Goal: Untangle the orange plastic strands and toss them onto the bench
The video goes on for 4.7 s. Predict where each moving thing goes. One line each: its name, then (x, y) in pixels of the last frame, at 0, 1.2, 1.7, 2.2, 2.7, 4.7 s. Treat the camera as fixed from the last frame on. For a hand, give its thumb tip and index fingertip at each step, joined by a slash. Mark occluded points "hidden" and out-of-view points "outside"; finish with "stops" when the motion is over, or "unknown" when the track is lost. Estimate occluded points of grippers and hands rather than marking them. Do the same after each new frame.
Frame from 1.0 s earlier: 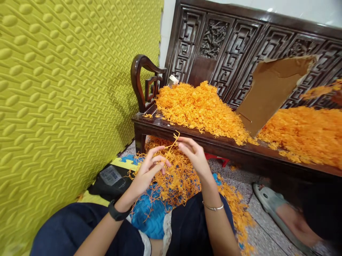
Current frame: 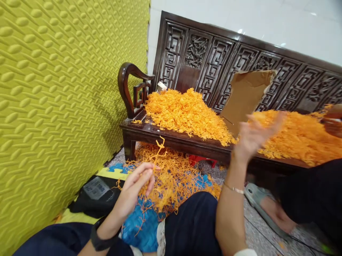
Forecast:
orange plastic branched strand: (157, 158) (160, 167) (162, 185) (154, 161) (148, 160) (159, 176)
small orange plastic sprig: hidden (169, 157) (219, 159) hidden hidden hidden
left hand: (152, 170)/(158, 170) (159, 172)/(160, 175) (164, 189)/(161, 200) (146, 166)/(156, 168) (138, 161)/(154, 157) (153, 171)/(165, 175)

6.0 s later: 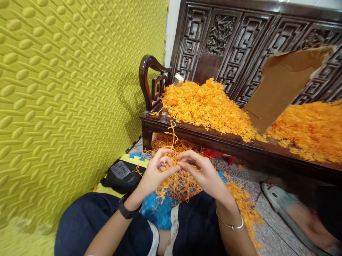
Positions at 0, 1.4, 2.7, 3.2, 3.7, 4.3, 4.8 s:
orange plastic branched strand: (173, 151) (155, 150) (155, 150) (156, 150) (159, 152) (152, 148) (140, 147)
left hand: (180, 167)/(173, 154) (164, 154)/(163, 148) (179, 171)/(167, 151) (171, 162)/(162, 162) (173, 157)/(166, 157) (167, 152)/(160, 154) (158, 149)/(150, 151)

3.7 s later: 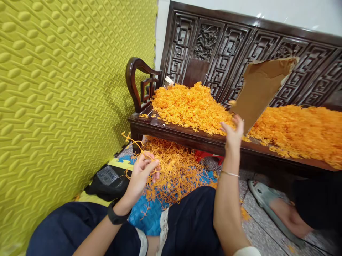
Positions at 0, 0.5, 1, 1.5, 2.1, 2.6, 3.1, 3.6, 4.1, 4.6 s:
orange plastic branched strand: (145, 155) (138, 152) (125, 151) (137, 150) (140, 151) (135, 154) (130, 149) (131, 151) (131, 154) (123, 148)
small orange plastic sprig: hidden hidden hidden hidden hidden (198, 134) (224, 101) hidden hidden hidden
left hand: (160, 160)/(152, 161) (154, 156)/(146, 157) (144, 153)/(136, 155) (153, 156)/(147, 158) (154, 155)/(148, 156) (149, 157)/(144, 160) (147, 153)/(140, 154) (143, 151)/(137, 153) (143, 154)/(138, 155) (134, 148)/(128, 149)
right hand: (225, 124)/(227, 120) (168, 163)/(164, 152) (216, 137)/(215, 136) (213, 123)/(222, 115) (157, 171)/(155, 161) (201, 138)/(201, 139) (209, 122)/(214, 115) (147, 175)/(146, 159) (161, 182)/(156, 192) unknown

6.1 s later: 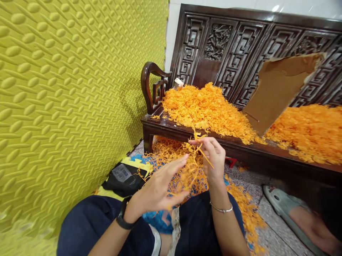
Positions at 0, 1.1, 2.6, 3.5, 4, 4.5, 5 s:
orange plastic branched strand: (194, 155) (166, 152) (198, 175) (208, 189) (199, 184) (185, 173) (179, 171)
left hand: (182, 193)/(190, 164) (174, 162)/(173, 162) (185, 184)/(178, 203) (187, 201)/(180, 223) (179, 178)/(175, 199) (173, 168)/(168, 187) (180, 173)/(172, 188)
right hand: (204, 140)/(200, 141) (173, 168)/(171, 158) (228, 155)/(225, 156) (259, 167)/(243, 176) unknown

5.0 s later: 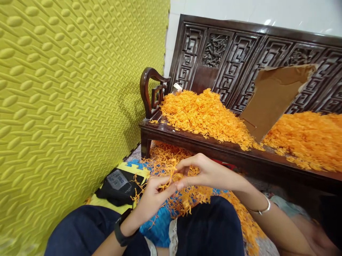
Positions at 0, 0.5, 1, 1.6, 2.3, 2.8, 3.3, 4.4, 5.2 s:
orange plastic branched strand: (179, 181) (182, 175) (185, 184) (177, 184) (187, 176) (207, 213) (190, 201) (196, 210) (169, 189)
left hand: (179, 183)/(171, 199) (178, 179)/(172, 197) (178, 182)/(171, 201) (173, 178)/(168, 196) (180, 182)/(175, 201) (193, 207)/(177, 223) (179, 187)/(171, 205) (189, 201)/(181, 221) (146, 205)/(143, 217)
right hand: (178, 190)/(172, 181) (206, 132)/(208, 135) (232, 121)/(230, 114) (189, 194)/(181, 174) (218, 182)/(211, 178) unknown

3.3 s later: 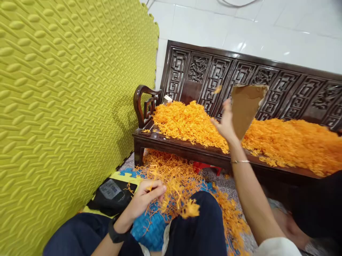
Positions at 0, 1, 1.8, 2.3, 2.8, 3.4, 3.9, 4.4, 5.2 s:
orange plastic branched strand: (175, 198) (177, 200) (157, 186) (157, 180) (153, 153) (159, 167) (178, 172) (161, 170) (161, 168)
small orange plastic sprig: hidden hidden hidden hidden hidden hidden (202, 159) (244, 118) hidden
left hand: (166, 187)/(160, 203) (172, 195)/(167, 212) (140, 199)/(137, 211) (139, 184)/(136, 199) (144, 163)/(145, 173) (151, 169)/(151, 181) (165, 184)/(162, 198) (143, 173)/(143, 183) (152, 169)/(148, 181)

